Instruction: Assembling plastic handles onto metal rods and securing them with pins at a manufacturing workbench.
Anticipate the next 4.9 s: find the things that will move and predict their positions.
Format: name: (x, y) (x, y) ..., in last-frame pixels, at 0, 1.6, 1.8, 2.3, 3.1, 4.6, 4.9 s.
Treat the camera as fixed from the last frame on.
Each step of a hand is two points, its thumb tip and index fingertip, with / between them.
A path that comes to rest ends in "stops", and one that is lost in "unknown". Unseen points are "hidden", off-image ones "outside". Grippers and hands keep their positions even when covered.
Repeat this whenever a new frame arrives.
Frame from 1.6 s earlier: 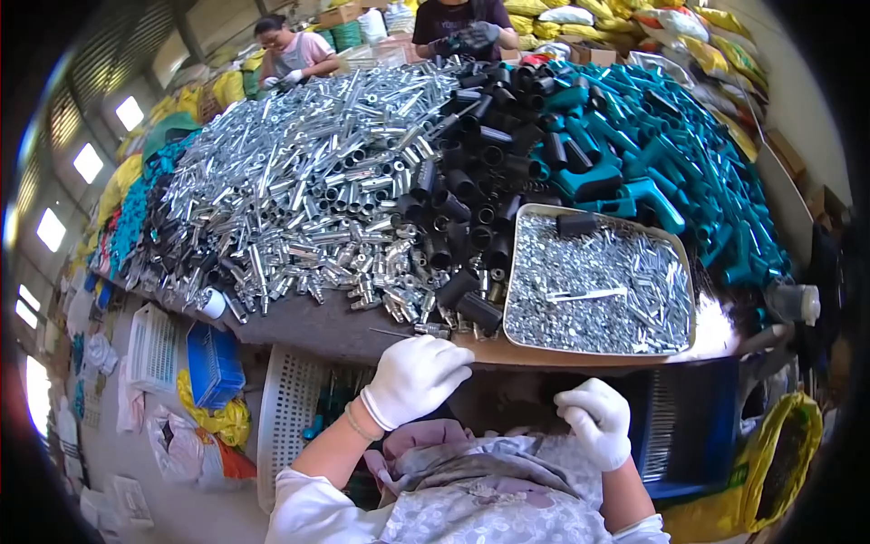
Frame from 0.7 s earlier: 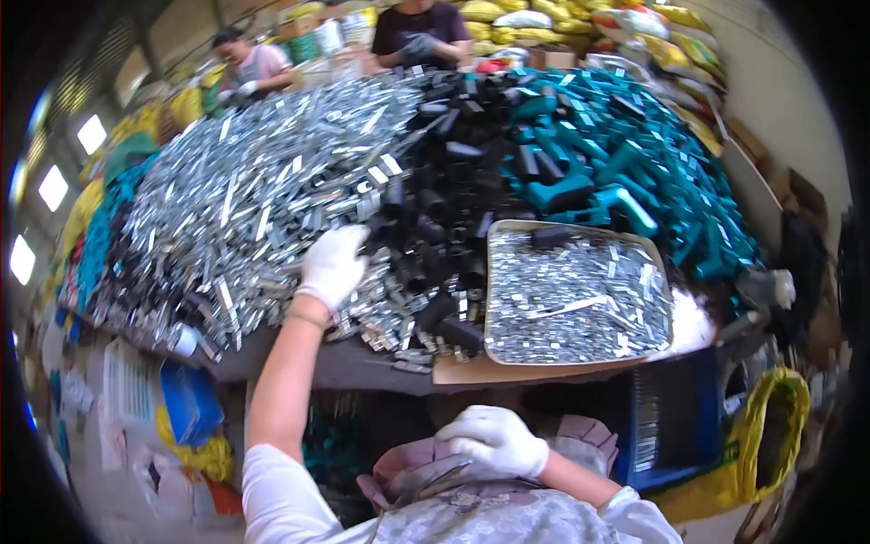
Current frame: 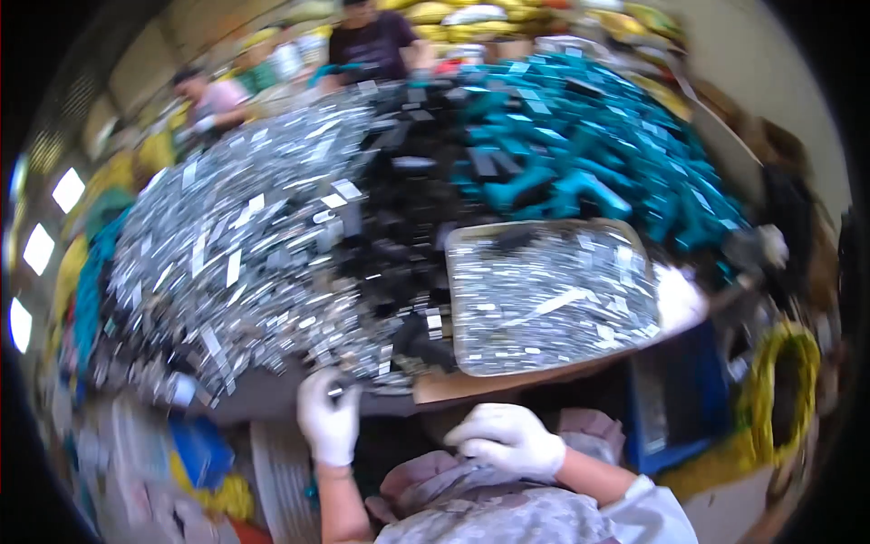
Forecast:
long slotted metal tube: (334, 392) (422, 462) (454, 447) (455, 447) (459, 449) hidden (449, 330)
left hand: (352, 391)/(337, 377) (437, 476)/(443, 473) (471, 456)/(466, 442) (490, 470)/(482, 435) (479, 454)/(478, 420) (515, 275)/(502, 278) (512, 271)/(512, 285)
right hand: (463, 451)/(451, 441) (458, 454)/(437, 439) (494, 443)/(484, 433) (466, 475)/(447, 436) (584, 251)/(583, 234) (578, 279)/(568, 270) (575, 268)/(576, 257)

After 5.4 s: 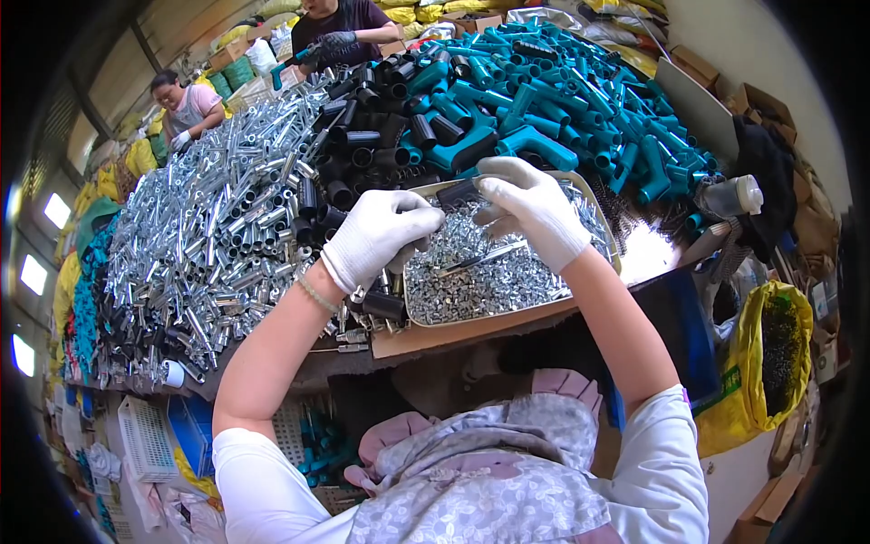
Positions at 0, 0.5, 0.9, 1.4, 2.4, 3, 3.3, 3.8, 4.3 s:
long slotted metal tube: (370, 279) (374, 264) (379, 262) (373, 290) (361, 353) (452, 398) (453, 426) (460, 419) (467, 415)
left hand: (436, 216)/(435, 229) (410, 172)/(422, 195) (346, 185)/(368, 188) (468, 340)/(441, 298) (269, 323)/(310, 303) (442, 420)/(443, 386) (462, 435)/(461, 416) (452, 429)/(452, 409) (468, 427)/(468, 407)
right hand: (482, 179)/(477, 174) (516, 204)/(506, 195) (493, 279)/(496, 254) (501, 278)/(502, 253) (448, 375)/(440, 356) (493, 377)/(474, 378) (479, 415)/(468, 417) (621, 351)/(618, 347) (622, 344)/(621, 347)

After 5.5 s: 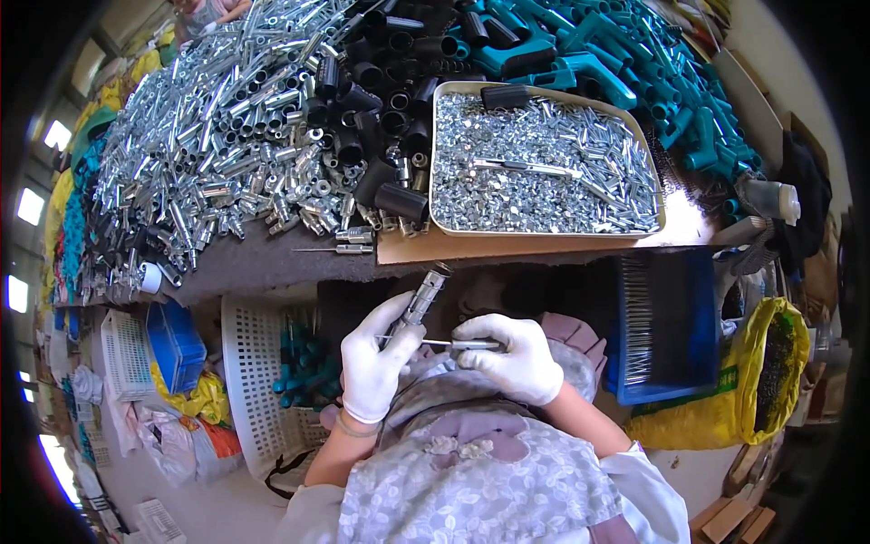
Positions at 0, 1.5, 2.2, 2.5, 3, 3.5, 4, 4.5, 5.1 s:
long slotted metal tube: (417, 305) (444, 373) (444, 365) (446, 365) (430, 352) (436, 345) (433, 335) (430, 366) (431, 398)
thin metal rod: (453, 343) (498, 347) (488, 339) (485, 341) hidden hidden hidden hidden hidden
teal plastic sleeve: hidden hidden hidden hidden hidden (672, 118) (713, 144) (512, 344) (481, 383)
left hand: (417, 330)/(413, 300) (444, 387)/(444, 361) (446, 379)/(442, 353) (450, 377)/(447, 348) (424, 370)/(422, 348) (426, 363)/(426, 341) (433, 354)/(426, 326) (429, 383)/(427, 353) (458, 414)/(460, 374)
right hand: (461, 357)/(460, 331) (483, 370)/(491, 341) (507, 318)/(468, 314) (502, 324)/(456, 312) (541, 300)/(503, 264) (670, 125)/(680, 126) (704, 146)/(696, 130) (525, 360)/(516, 322) (491, 395)/(477, 355)

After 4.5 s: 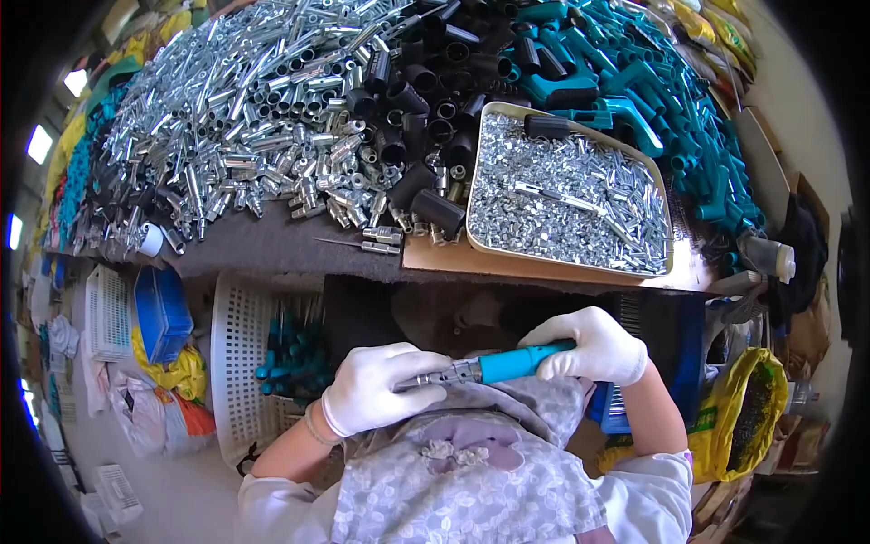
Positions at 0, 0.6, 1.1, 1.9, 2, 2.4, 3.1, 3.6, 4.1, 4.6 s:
long slotted metal tube: (442, 374) (440, 405) hidden hidden hidden hidden hidden hidden hidden hidden
teal plastic sleeve: (523, 362) (490, 396) (504, 390) (459, 367) (455, 369) (473, 366) (489, 354) (485, 348) (464, 356) (484, 353)
left hand: (438, 390)/(441, 361) (464, 424)/(472, 385) (496, 407)/(506, 367) (465, 387)/(468, 345) (463, 387)/(466, 346) (473, 391)/(475, 355) (465, 379)/(472, 336) (461, 373)/(473, 315) (457, 374)/(475, 304) (470, 384)/(468, 313)
right hand: (535, 378)/(527, 341) (499, 408)/(487, 368) (514, 349)/(504, 315) (494, 367)/(495, 359) (487, 374)/(492, 363) (488, 380)/(496, 356) (560, 224)/(568, 221) (515, 300)/(510, 288) (477, 373)/(476, 343) (521, 324)/(522, 305)

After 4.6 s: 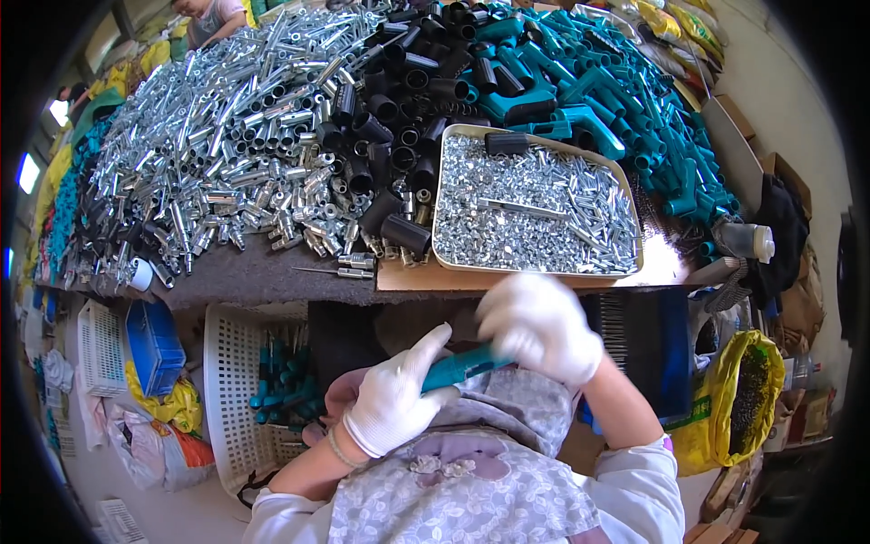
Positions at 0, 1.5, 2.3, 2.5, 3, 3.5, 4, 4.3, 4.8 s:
long slotted metal tube: hidden hidden (418, 398) (409, 397) (367, 401) (372, 410) (382, 417) (388, 420) hidden
teal plastic sleeve: (462, 364) (454, 333) (438, 321) (437, 326) (367, 326) (401, 341) (423, 351) (410, 372) (471, 372)
black ribbed grip sleeve: (405, 233) (405, 233) (405, 233) (405, 233) (402, 228) (432, 260) (450, 292) (433, 314) (466, 377)
left hand: (452, 395)/(443, 328) (441, 372)/(436, 330) (428, 353)/(430, 319) (426, 358)/(427, 324) (346, 346)/(369, 327) (382, 365)/(395, 337) (405, 383)/(411, 351) (398, 367)/(414, 350) (473, 404)/(465, 361)
right hand: (493, 335)/(493, 316) (535, 219)/(539, 219) (446, 339)/(450, 334) (440, 340)/(438, 316) (415, 249)/(411, 219) (446, 270)/(445, 222) (477, 292)/(447, 244) (450, 323)/(427, 272) (536, 336)/(534, 313)

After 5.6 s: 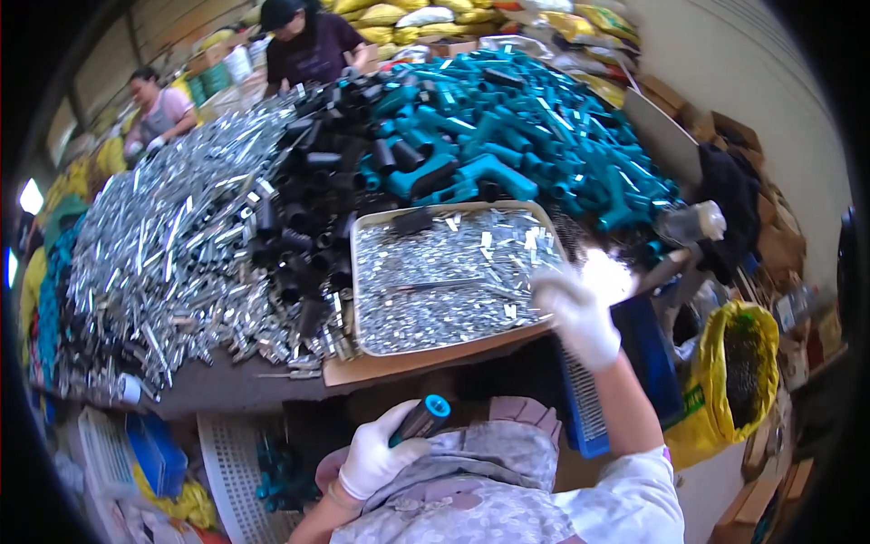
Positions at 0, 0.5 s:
teal plastic sleeve: (428, 412) (390, 427)
black ribbed grip sleeve: (417, 423) (382, 433)
left hand: (434, 445)/(422, 408) (404, 458)/(387, 409)
right hand: (541, 305)/(534, 288) (404, 410)/(391, 386)

